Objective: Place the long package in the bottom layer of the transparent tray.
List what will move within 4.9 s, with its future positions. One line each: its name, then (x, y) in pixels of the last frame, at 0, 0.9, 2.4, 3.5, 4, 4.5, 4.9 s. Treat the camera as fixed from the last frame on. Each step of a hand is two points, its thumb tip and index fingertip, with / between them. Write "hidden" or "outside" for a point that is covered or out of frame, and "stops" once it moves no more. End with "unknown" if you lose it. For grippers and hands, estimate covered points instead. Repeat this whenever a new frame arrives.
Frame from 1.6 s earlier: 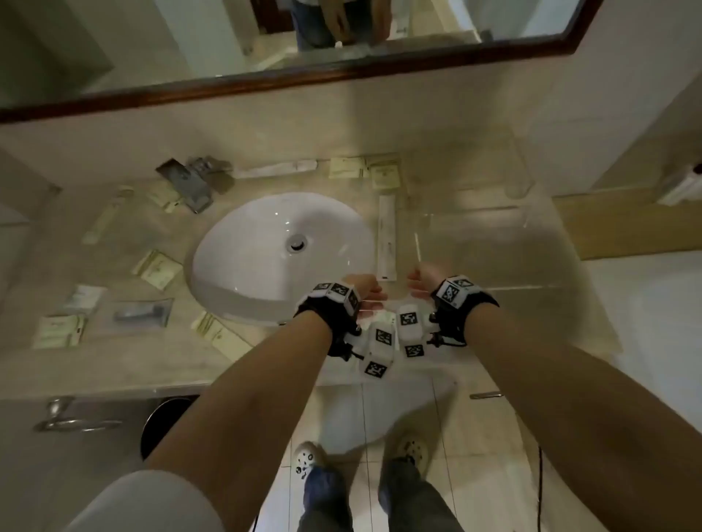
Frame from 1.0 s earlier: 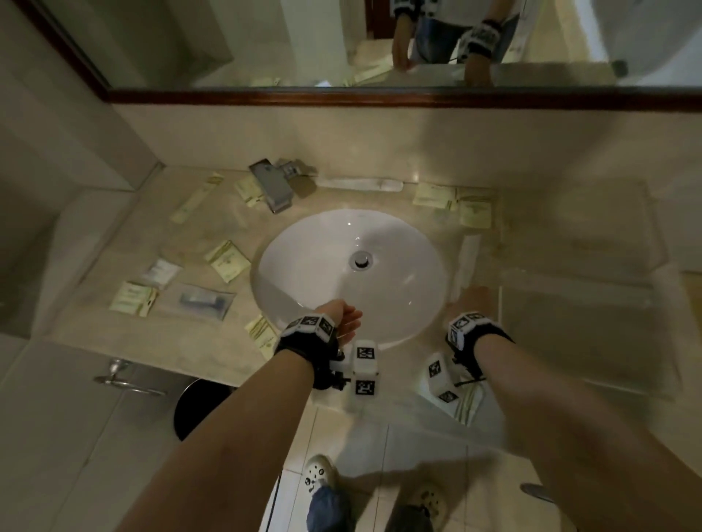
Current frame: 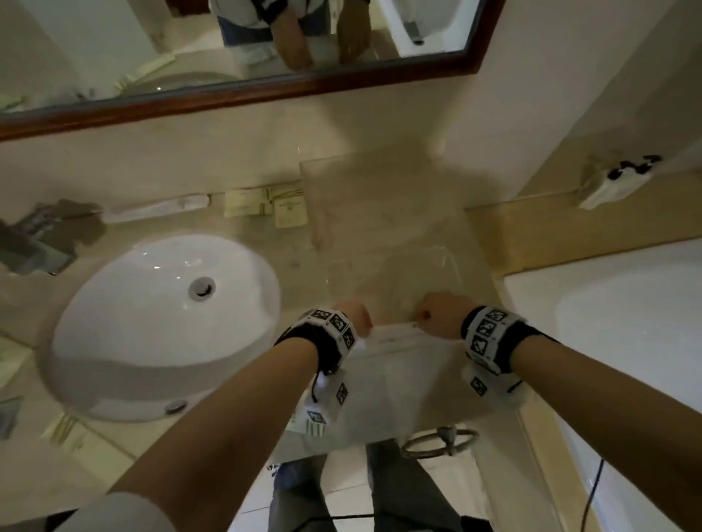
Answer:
long white package: (156, 208) (156, 208) (398, 313) (403, 334) (402, 338) (387, 343) (382, 338)
left hand: (364, 327)/(364, 325) (195, 226)/(203, 230) (348, 313)/(352, 317) (368, 320)/(366, 323) (374, 328)/(367, 325) (354, 318)/(352, 314) (269, 375)/(268, 371)
right hand: (417, 317)/(419, 318) (216, 211)/(220, 211) (450, 300)/(449, 302) (430, 322)/(425, 320) (429, 331)/(427, 326) (409, 318)/(405, 310) (295, 378)/(290, 371)

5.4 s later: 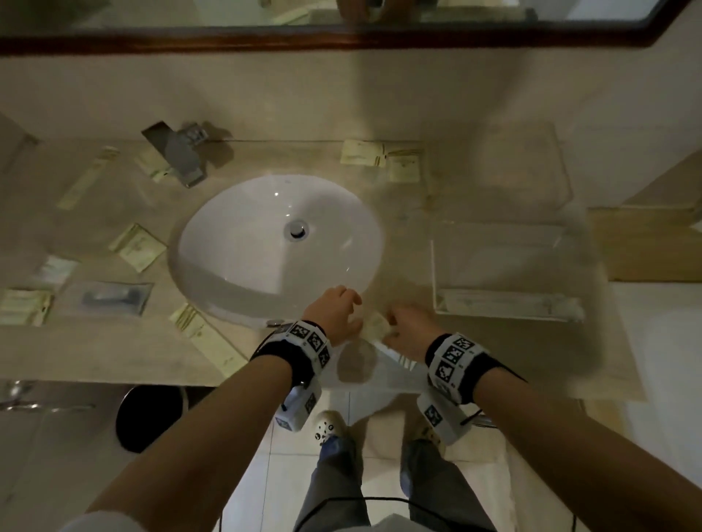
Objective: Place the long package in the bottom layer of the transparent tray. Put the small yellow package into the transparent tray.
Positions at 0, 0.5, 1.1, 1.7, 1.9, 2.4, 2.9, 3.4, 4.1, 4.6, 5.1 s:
small yellow packet: (383, 333) (561, 243) (618, 148) (618, 148) (618, 148) hidden hidden hidden hidden hidden hidden
small yellow packet: (404, 166) (404, 166) (404, 166) (426, 145) (491, 198) (535, 251) (538, 249) (545, 260) stops
small yellow packet: (363, 154) (363, 154) (363, 154) (363, 154) (363, 154) (363, 154) (363, 154) (366, 149) (508, 259) (528, 256) (507, 254)
left hand: (362, 316)/(360, 301) (463, 240)/(462, 228) (401, 178)/(388, 174) (427, 151)/(412, 148) (497, 205)/(486, 198) (482, 223)/(469, 228) (367, 169)/(359, 178) (352, 197)/(356, 166) (500, 253)/(487, 242) (497, 251)/(478, 246) (290, 254)/(292, 255)
right hand: (383, 335)/(389, 325) (553, 249)/(564, 249) (520, 213)/(523, 213) (516, 201)/(514, 204) (510, 199)/(509, 204) (529, 244)/(543, 229) (527, 233)/(536, 227) (508, 199)/(506, 196) (563, 236)/(556, 232) (547, 230)/(544, 226) (342, 212)/(339, 216)

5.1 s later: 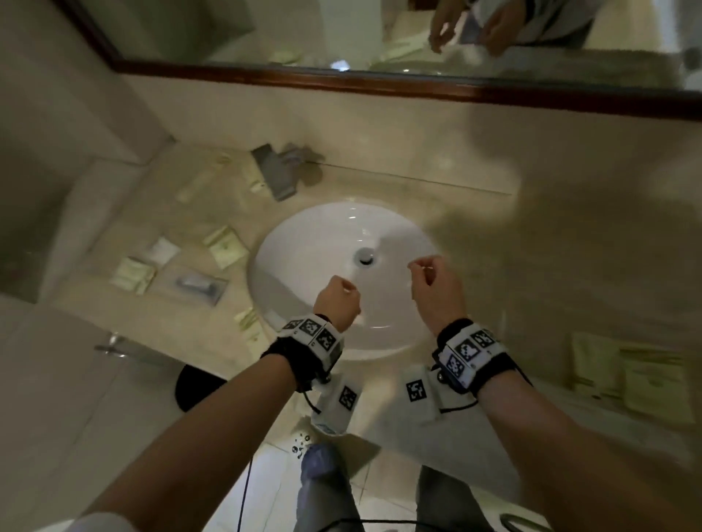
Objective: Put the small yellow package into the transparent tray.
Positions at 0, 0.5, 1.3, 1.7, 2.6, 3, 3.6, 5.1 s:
small yellow packet: (134, 274) (134, 274) (140, 269) (142, 260) hidden hidden hidden hidden
small yellow packet: (226, 248) (226, 248) (226, 242) (221, 244) (260, 209) (272, 220) (278, 227) (516, 371)
small yellow packet: (257, 182) (257, 182) (257, 182) (257, 182) (257, 182) (257, 182) (265, 169) (491, 338)
left hand: (353, 291)/(355, 292) (180, 298)/(188, 307) (145, 277)/(114, 281) (132, 255)/(128, 247) (231, 196)/(230, 206) (242, 188)/(249, 181) (259, 182)/(255, 174) (479, 334)/(477, 327)
right hand: (414, 264)/(410, 267) (243, 268)/(249, 269) (228, 246)/(245, 232) (219, 237)/(237, 238) (249, 201)/(271, 192) (263, 210)/(268, 212) (267, 213)/(277, 218) (519, 374)/(515, 365)

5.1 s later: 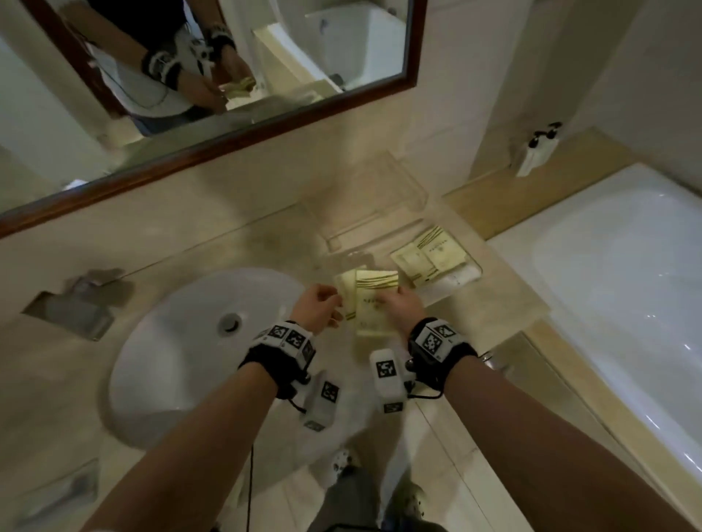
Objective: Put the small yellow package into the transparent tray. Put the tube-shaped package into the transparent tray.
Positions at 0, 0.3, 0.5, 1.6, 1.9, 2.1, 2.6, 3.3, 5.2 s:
small yellow packet: (376, 301) (437, 268) (464, 258) (441, 250) (441, 250) (441, 250) (434, 250) (433, 253) hidden
small yellow packet: (348, 294) (393, 273) (401, 257) (378, 260) (381, 262) (381, 261) (383, 260) (388, 258) hidden
long yellow package: (190, 480) (190, 480) (190, 480) (190, 480) (190, 480) (190, 480) (190, 480) (190, 480) (54, 437)
left hand: (339, 297)/(336, 295) (383, 273)/(380, 278) (391, 265)/(389, 270) (394, 274)/(377, 264) (400, 272)/(387, 263) (400, 272)/(387, 263) (409, 270)/(389, 261) (387, 269)/(368, 261) outside
right hand: (375, 298)/(371, 296) (431, 257)/(436, 261) (459, 245)/(458, 255) (411, 265)/(412, 250) (409, 263)/(410, 251) (409, 258)/(409, 249) (429, 256)/(428, 244) (427, 251)/(424, 240) (48, 430)/(42, 445)

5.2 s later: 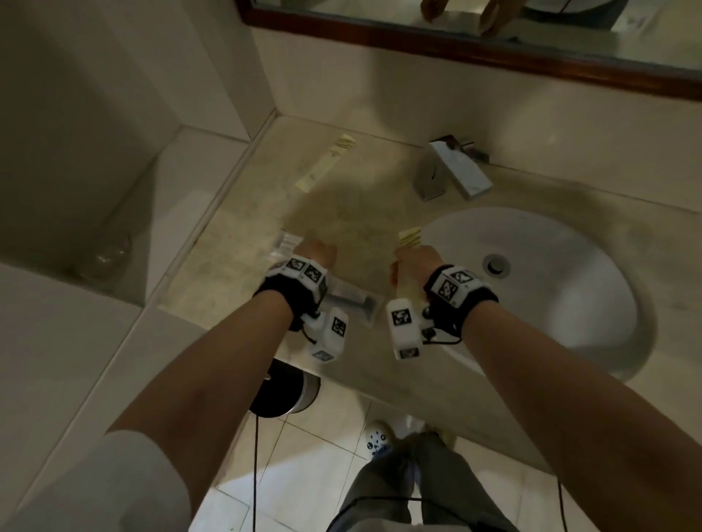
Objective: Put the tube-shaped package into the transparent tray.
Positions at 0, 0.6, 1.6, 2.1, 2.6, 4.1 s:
long yellow package: (409, 269) (385, 175) (368, 219) (504, 293) outside outside
long yellow package: (326, 162) (330, 156) (348, 181) (484, 290) outside hidden
left hand: (330, 247)/(327, 254) (314, 181)/(303, 181) (335, 192)/(335, 194) (467, 317)/(455, 296) outside outside
right hand: (396, 255)/(394, 265) (371, 184)/(368, 180) (386, 188)/(367, 199) (509, 260)/(506, 277) outside outside

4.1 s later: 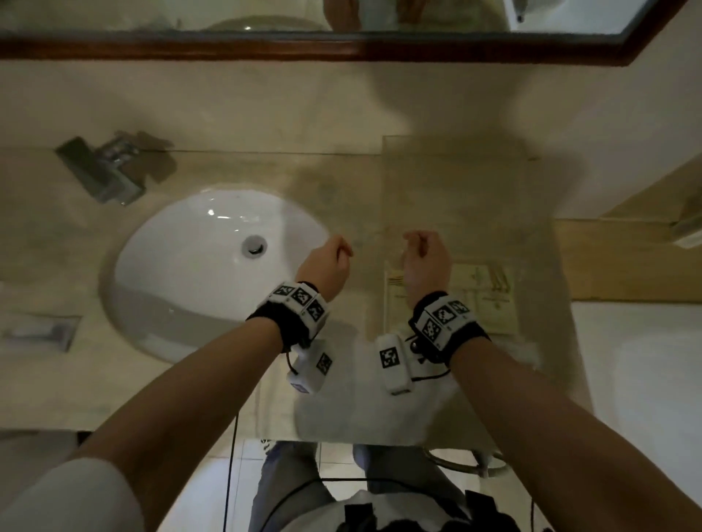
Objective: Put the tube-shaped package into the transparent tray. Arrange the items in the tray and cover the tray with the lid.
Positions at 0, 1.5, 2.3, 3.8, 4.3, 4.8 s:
clear razor and tube packet: (38, 331) (32, 283) (401, 252) (487, 314) (497, 313) (497, 313)
small white packet: hidden outside (351, 267) (433, 304) stops
left hand: (345, 248)/(349, 256) outside (336, 247)/(329, 248) (412, 315)/(414, 293) (386, 292)/(380, 283) (415, 290)/(408, 265)
right hand: (414, 233)/(406, 238) (44, 296)/(71, 286) (399, 266)/(405, 255) (505, 305)/(502, 299) (539, 303)/(539, 301) (516, 286)/(512, 268)

